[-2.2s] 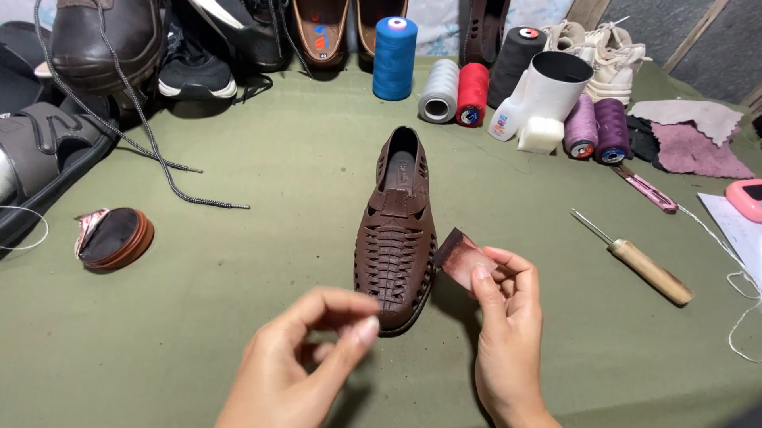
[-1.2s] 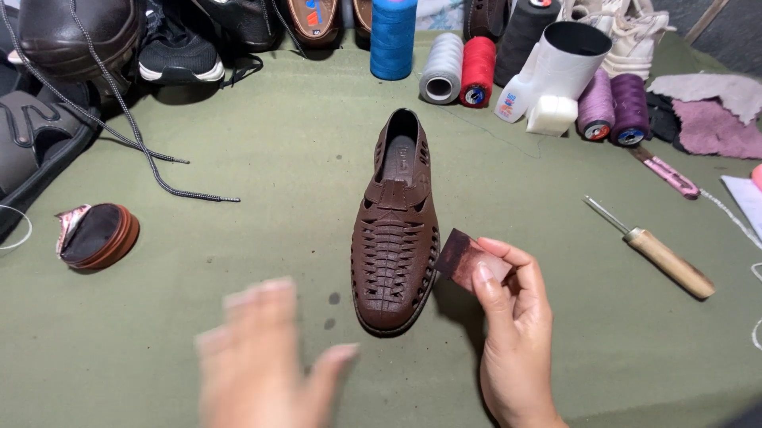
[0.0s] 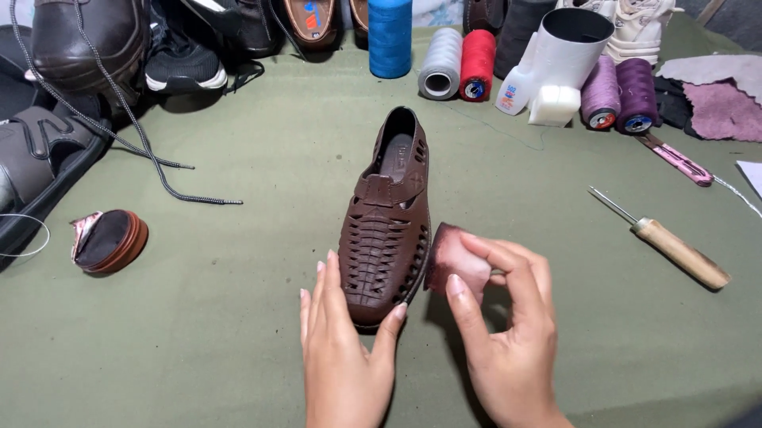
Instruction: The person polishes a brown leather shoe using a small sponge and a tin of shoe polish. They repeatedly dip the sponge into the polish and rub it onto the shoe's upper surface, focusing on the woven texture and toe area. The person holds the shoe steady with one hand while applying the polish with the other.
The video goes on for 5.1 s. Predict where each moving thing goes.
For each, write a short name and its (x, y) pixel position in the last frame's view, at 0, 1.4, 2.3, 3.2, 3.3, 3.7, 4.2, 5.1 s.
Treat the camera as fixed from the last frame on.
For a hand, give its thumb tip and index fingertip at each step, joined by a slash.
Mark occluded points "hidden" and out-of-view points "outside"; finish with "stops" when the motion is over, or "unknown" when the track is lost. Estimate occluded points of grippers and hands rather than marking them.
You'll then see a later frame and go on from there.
brown woven leather shoe: (385, 221) (393, 213) (383, 219) (367, 210) (364, 209) stops
polish-stained small sponge: (458, 262) (444, 255) (436, 277) (429, 289) (429, 293) (406, 314) (404, 324) (410, 291)
left hand: (400, 308)/(329, 255) (366, 277)/(376, 240) (326, 275)/(365, 252) (324, 281)/(333, 243) (323, 284)/(325, 246) (316, 279)/(327, 238) (322, 280)/(332, 239) (327, 280)/(333, 238)
right hand: (460, 278)/(469, 243) (434, 272)/(448, 228) (415, 282)/(429, 261) (406, 295)/(416, 277) (403, 301)/(410, 281) (384, 310)/(394, 295) (377, 313)/(388, 297) (382, 300)/(395, 269)

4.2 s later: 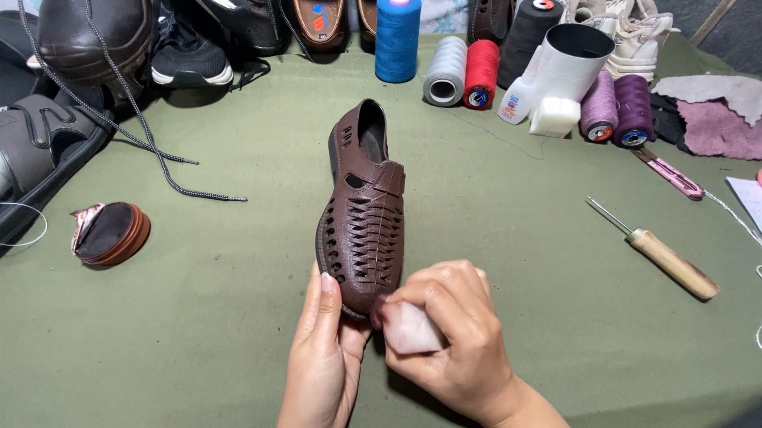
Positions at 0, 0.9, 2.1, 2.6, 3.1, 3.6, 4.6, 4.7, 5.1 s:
polish-stained small sponge: (408, 325) (415, 293) (404, 293) (401, 306) (448, 264) (428, 271) stops
right hand: (382, 314)/(394, 298) (387, 301)/(401, 271) (382, 299)/(396, 263) (379, 306)/(391, 274) (424, 265)/(441, 243) (408, 276)/(431, 241) stops

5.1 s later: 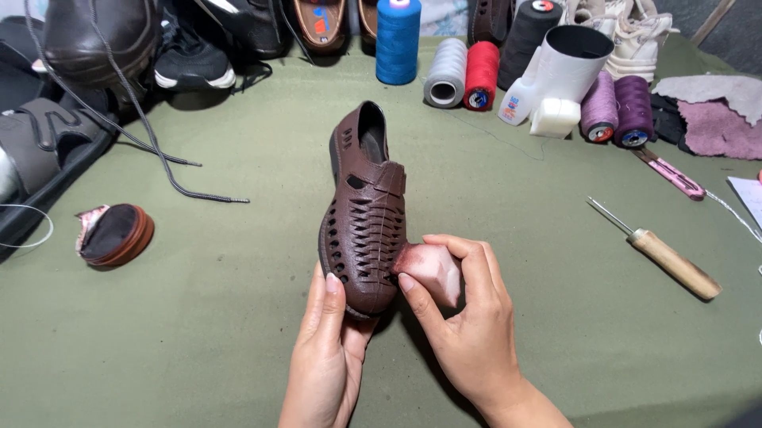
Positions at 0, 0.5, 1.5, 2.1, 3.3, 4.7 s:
polish-stained small sponge: (429, 271) (440, 269) (440, 262) (440, 264) (444, 263) (416, 288)
left hand: (332, 280)/(339, 239) (326, 280)/(333, 250) (342, 279)/(348, 239) (373, 295)/(355, 250) (335, 280)/(352, 248) (336, 281)/(357, 254)
right hand: (407, 278)/(428, 244) (418, 274)/(437, 246) (422, 267)/(442, 241) (423, 268)/(441, 241) (428, 264)/(440, 246) (386, 308)/(402, 264)

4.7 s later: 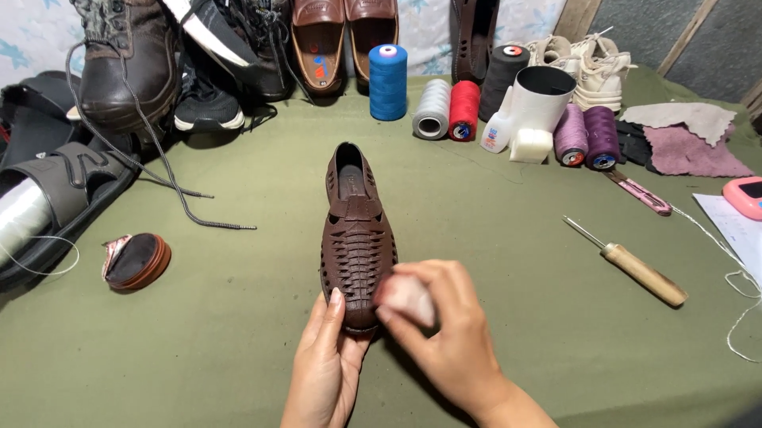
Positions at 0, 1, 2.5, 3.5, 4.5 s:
polish-stained small sponge: (405, 297) (397, 305) (405, 297) (400, 321) (402, 331)
left hand: (335, 294)/(354, 271) (337, 293)/(354, 270) (351, 299)/(345, 258) stops
right hand: (379, 315)/(392, 276) (387, 317)/(387, 283) (395, 306)/(405, 270) (387, 320)/(394, 288) (389, 321)/(394, 302)

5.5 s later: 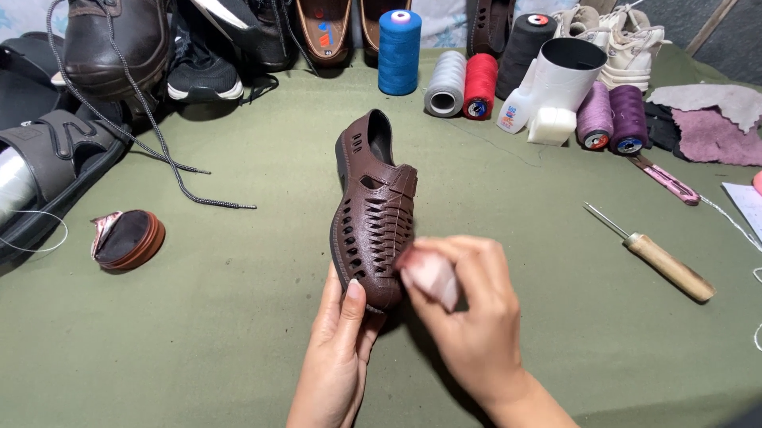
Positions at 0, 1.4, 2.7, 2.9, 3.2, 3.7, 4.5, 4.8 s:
polish-stained small sponge: (427, 273) (419, 264) (450, 284) (447, 223) (413, 225) (402, 298) (424, 202) (394, 241)
left hand: (355, 286)/(347, 245) (356, 286)/(352, 242) (353, 286)/(350, 245) (354, 286)/(349, 244) (353, 287)/(351, 245) (352, 286)/(355, 245) (351, 282)/(390, 257) (348, 285)/(402, 267)
right hand: (407, 275)/(418, 246) (395, 252)/(406, 264) (426, 277)/(437, 265) (427, 224)/(443, 205) (387, 221)/(403, 227) (385, 296)/(395, 291) (398, 211)/(416, 193) (386, 252)/(399, 243)

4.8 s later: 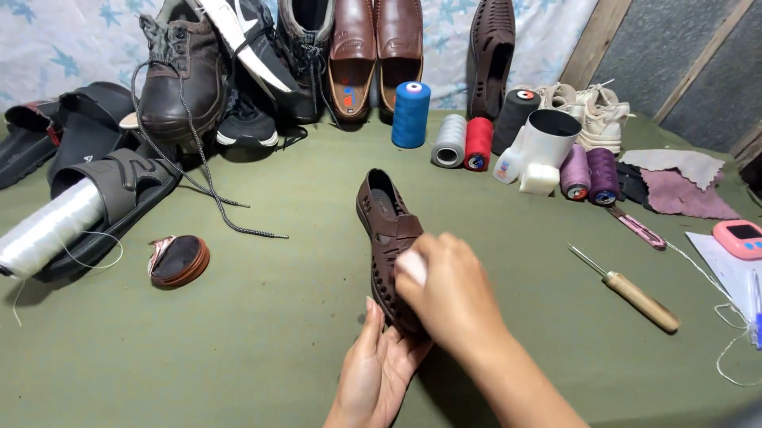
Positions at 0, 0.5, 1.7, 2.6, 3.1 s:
brown woven leather shoe: (391, 247) (407, 255) (397, 254) (396, 255) (409, 260)
polish-stained small sponge: (411, 266) (439, 319) (429, 263) (428, 259) (449, 331)
left hand: (370, 303)/(415, 290) (393, 314)/(409, 293) (385, 310)/(399, 294) (391, 312)/(401, 292) (399, 315)/(408, 294)
right hand: (404, 275)/(414, 268) (425, 324)/(430, 314) (413, 266)/(427, 269) (411, 266)/(410, 258) (437, 337)/(446, 333)

